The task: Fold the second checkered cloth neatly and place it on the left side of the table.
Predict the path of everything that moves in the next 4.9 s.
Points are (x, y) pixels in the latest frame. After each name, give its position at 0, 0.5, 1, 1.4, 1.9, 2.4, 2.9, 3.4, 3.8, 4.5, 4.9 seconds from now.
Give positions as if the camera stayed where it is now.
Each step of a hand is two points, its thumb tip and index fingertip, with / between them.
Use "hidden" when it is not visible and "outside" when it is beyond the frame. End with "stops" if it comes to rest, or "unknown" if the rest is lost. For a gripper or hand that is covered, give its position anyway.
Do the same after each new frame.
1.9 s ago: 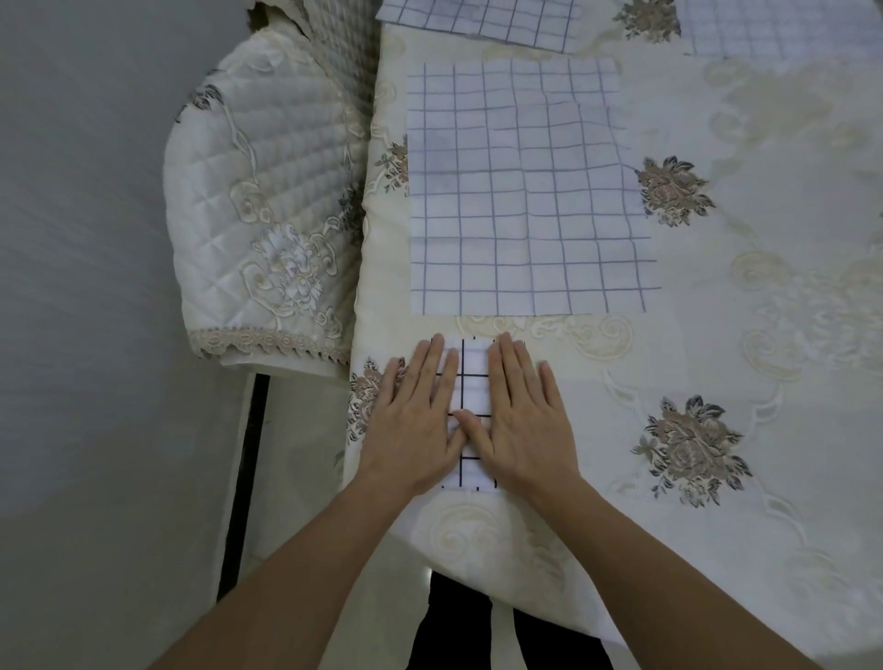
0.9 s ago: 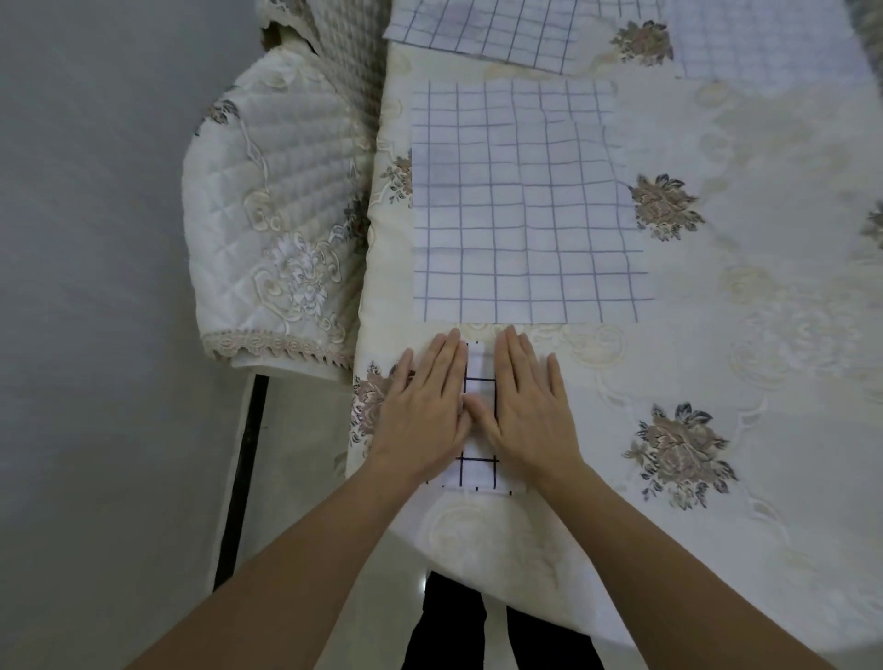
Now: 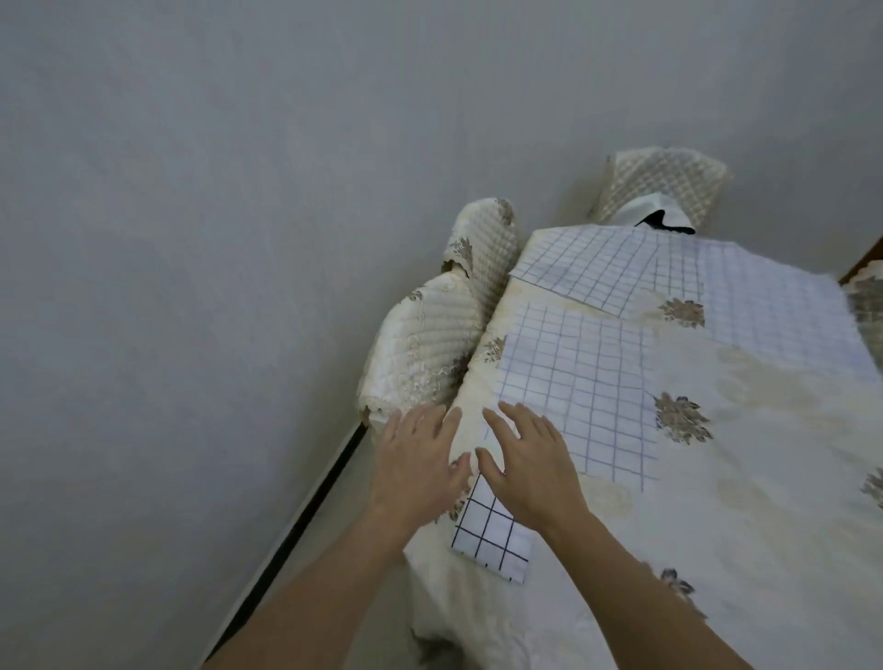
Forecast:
left hand: (463, 456)/(452, 418) (305, 478)/(284, 449) (245, 384)/(237, 368) (292, 304)/(292, 288) (402, 240)/(408, 228) (495, 270)/(514, 267) (510, 326)/(533, 336) (500, 343)/(522, 355) (500, 342)/(515, 353) (508, 326)/(521, 341) (507, 316)/(518, 335)
right hand: (482, 451)/(488, 420) (331, 457)/(336, 424) (266, 366)/(277, 346) (304, 294)/(320, 286) (413, 240)/(426, 233) (500, 274)/(519, 277) (513, 353)/(534, 360) (497, 364)/(524, 378) (492, 365)/(516, 380) (488, 386)/(507, 388) (484, 386)/(497, 392)

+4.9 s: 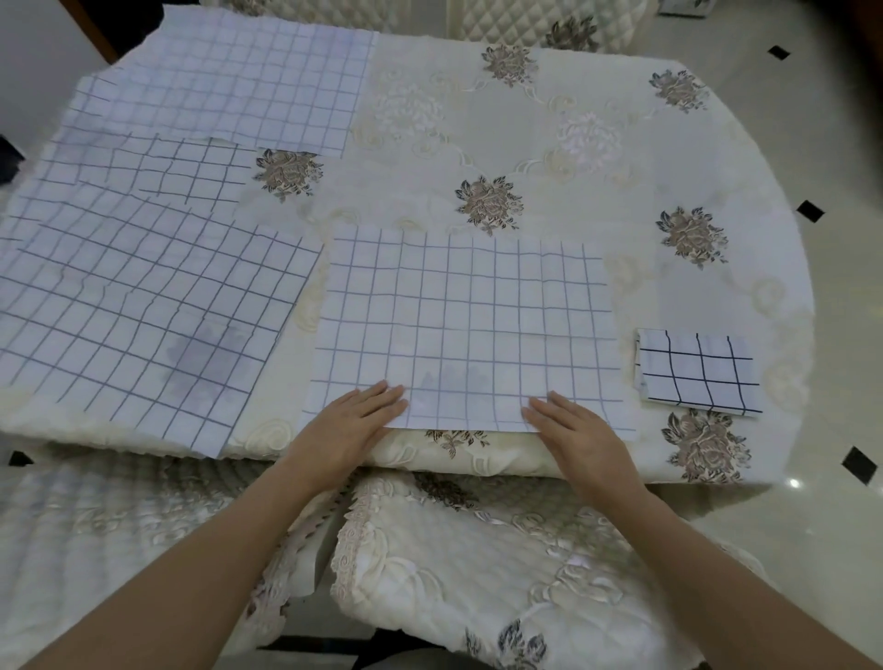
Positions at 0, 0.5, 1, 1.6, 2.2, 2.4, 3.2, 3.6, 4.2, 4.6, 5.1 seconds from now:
white checkered cloth: (469, 327) (457, 361) (475, 334) (480, 326) (471, 322) (470, 316) (478, 326) (475, 330) (474, 326) (463, 326) (449, 329)
left hand: (388, 425)/(402, 403) (376, 439)/(398, 416) (404, 279)/(409, 284) (413, 284)/(411, 252) (389, 358)/(376, 297) (393, 350)/(378, 298) (382, 375)/(384, 313) (436, 336)/(424, 293) (454, 315)/(445, 277) (430, 316)/(421, 278) (507, 295)/(509, 264)
right hand: (544, 432)/(530, 413) (551, 440)/(536, 432) (541, 282)/(540, 291) (541, 287)/(539, 274) (542, 365)/(536, 319) (541, 354)/(533, 317) (543, 373)/(548, 333) (526, 333)/(541, 295) (523, 309)/(538, 273) (516, 298)/(528, 262) (537, 292)/(559, 263)

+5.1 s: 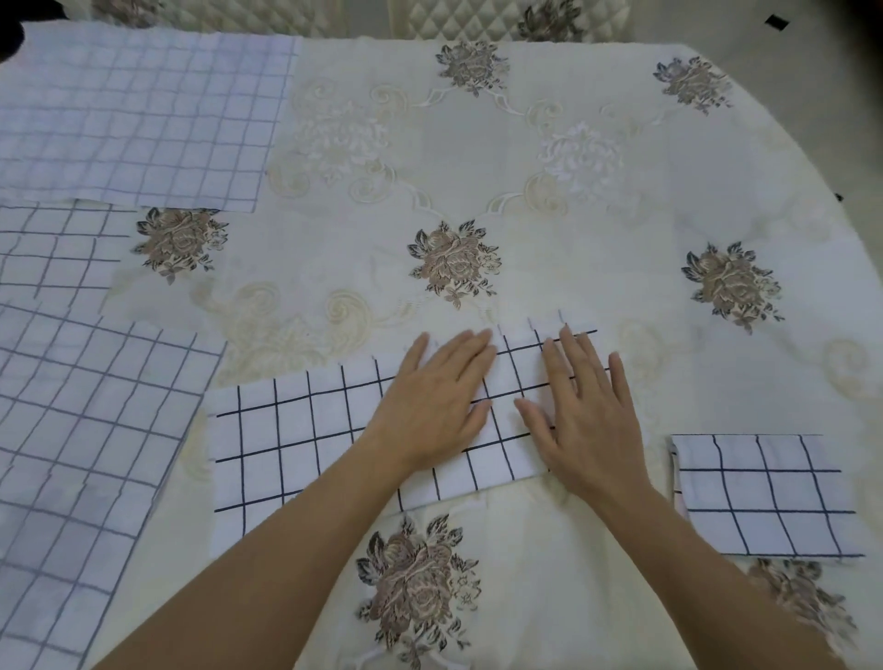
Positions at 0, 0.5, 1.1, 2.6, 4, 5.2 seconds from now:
white checkered cloth: (414, 431) (428, 431) (437, 431) (459, 426) (418, 425) (407, 434)
left hand: (484, 399)/(486, 347) (514, 373)/(536, 320) (543, 313)/(550, 293) (578, 297)/(575, 306) (538, 419)/(513, 355) (284, 446)/(255, 381)
right hand: (527, 395)/(555, 344) (528, 395)/(564, 345) (567, 366)/(590, 328) (598, 321)/(611, 329) (528, 364)/(544, 318) (525, 383)/(550, 318)

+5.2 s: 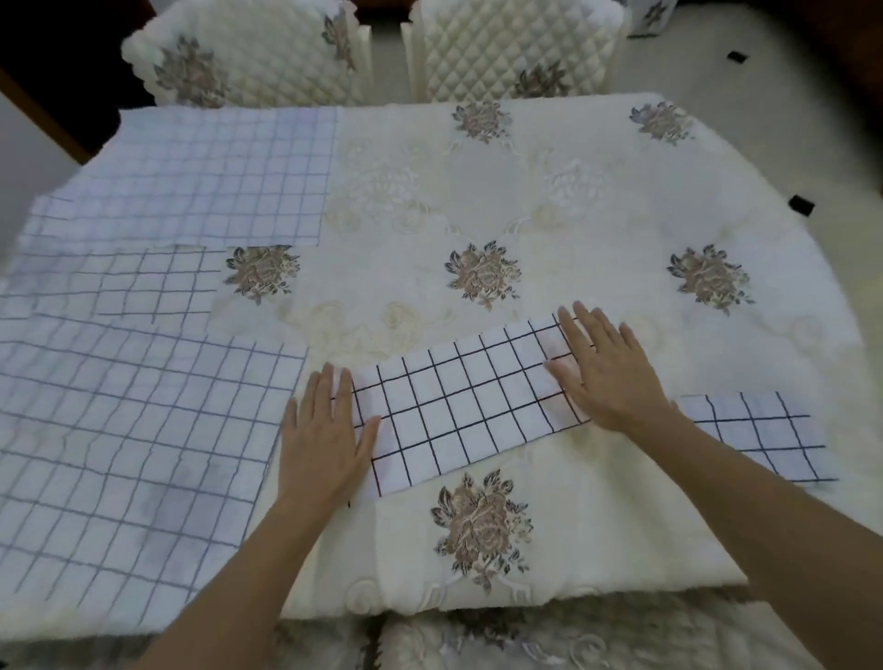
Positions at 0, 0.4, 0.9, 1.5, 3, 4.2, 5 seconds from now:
white checkered cloth: (462, 407) (471, 416) (501, 401) (502, 399) (468, 403) (459, 413) (458, 412)
left hand: (372, 417)/(340, 373) (531, 373)/(553, 350) (618, 355)/(633, 341) (611, 355)/(628, 344) (379, 410)/(415, 399) (451, 413)/(419, 366) (428, 434)/(384, 391)
right hand: (553, 359)/(567, 310) (655, 385)/(664, 359) (623, 359)/(642, 356) (618, 355)/(627, 355) (401, 447)/(410, 432) (466, 394)/(480, 338) (490, 409)/(506, 351)

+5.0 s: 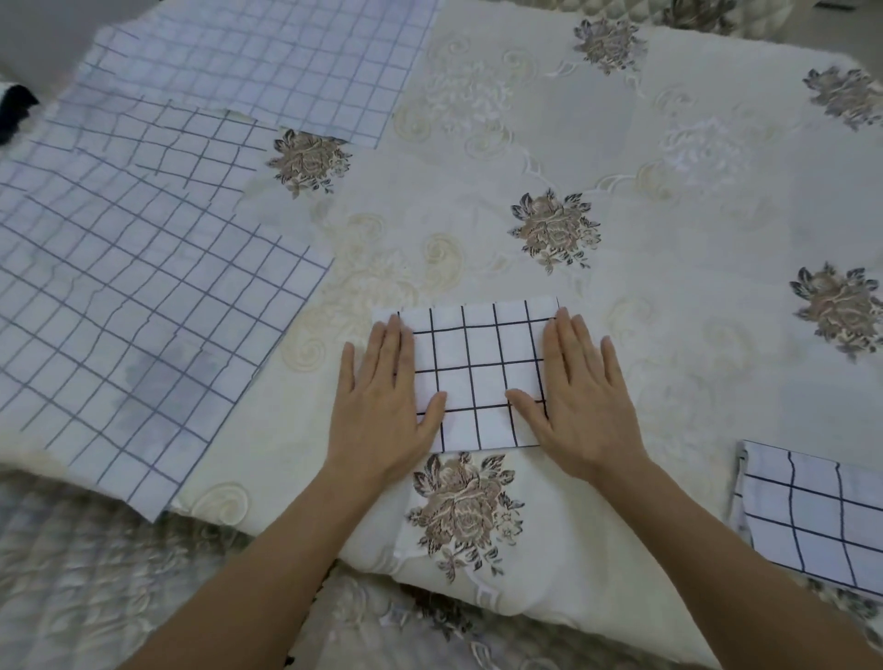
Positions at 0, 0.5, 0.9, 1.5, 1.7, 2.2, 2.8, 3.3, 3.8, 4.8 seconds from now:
white checkered cloth: (479, 377) (483, 375) (481, 373) (469, 393) (466, 393) (529, 400) (531, 404) (533, 418) (511, 411) (515, 418)
left hand: (437, 390)/(401, 328) (438, 357)/(398, 304) (503, 394)/(506, 338) (532, 353)/(570, 346) (536, 359)/(575, 355) (619, 346)/(630, 350) (562, 334)/(576, 339) (533, 373)/(547, 376) (474, 392)/(485, 394) (484, 411)/(496, 396)
right hand: (516, 384)/(556, 323) (524, 349)/(565, 294) (559, 399)/(585, 357) (570, 391)/(585, 392) (567, 385)/(587, 389) (652, 381)/(648, 389) (620, 394)/(637, 361) (567, 453)/(592, 407) (513, 477)/(510, 435) (492, 503)/(493, 460)

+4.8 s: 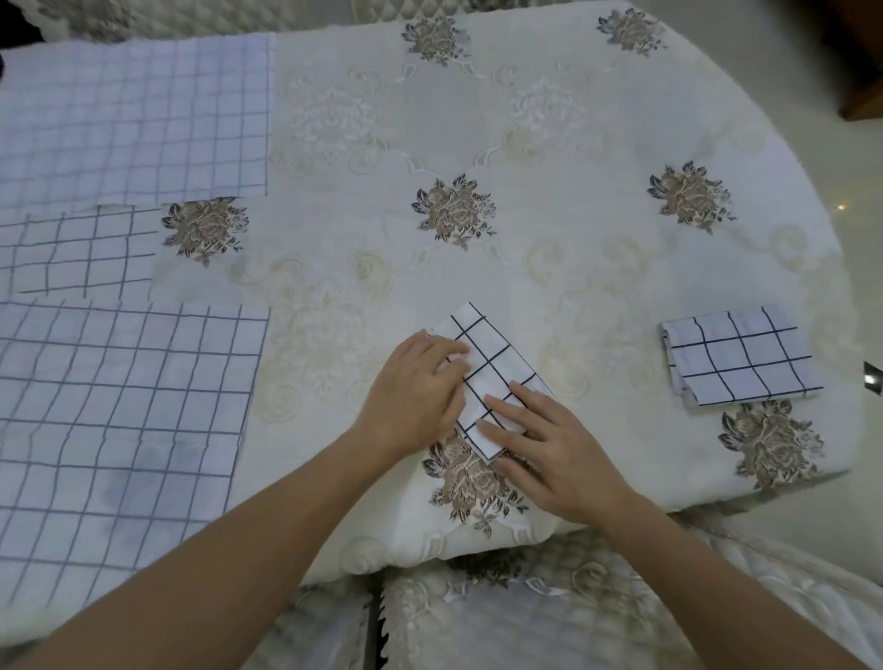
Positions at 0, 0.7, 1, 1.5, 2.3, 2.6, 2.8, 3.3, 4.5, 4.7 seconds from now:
left hand: (458, 384)/(463, 369) (488, 393)/(440, 348) (489, 394)/(432, 349) (488, 395)/(435, 350) (491, 385)/(431, 346) (494, 384)/(440, 342) (471, 387)/(419, 355) (445, 390)/(391, 365) (450, 400)/(450, 412) (454, 398)/(455, 408)
right hand: (495, 457)/(482, 423) (453, 382)/(445, 319) (467, 365)/(467, 302) (496, 423)/(496, 348) (494, 394)/(488, 326) (458, 396)/(441, 335) (479, 385)/(472, 319) (484, 364)/(487, 294) (520, 354)/(534, 370) (520, 353)/(526, 365)

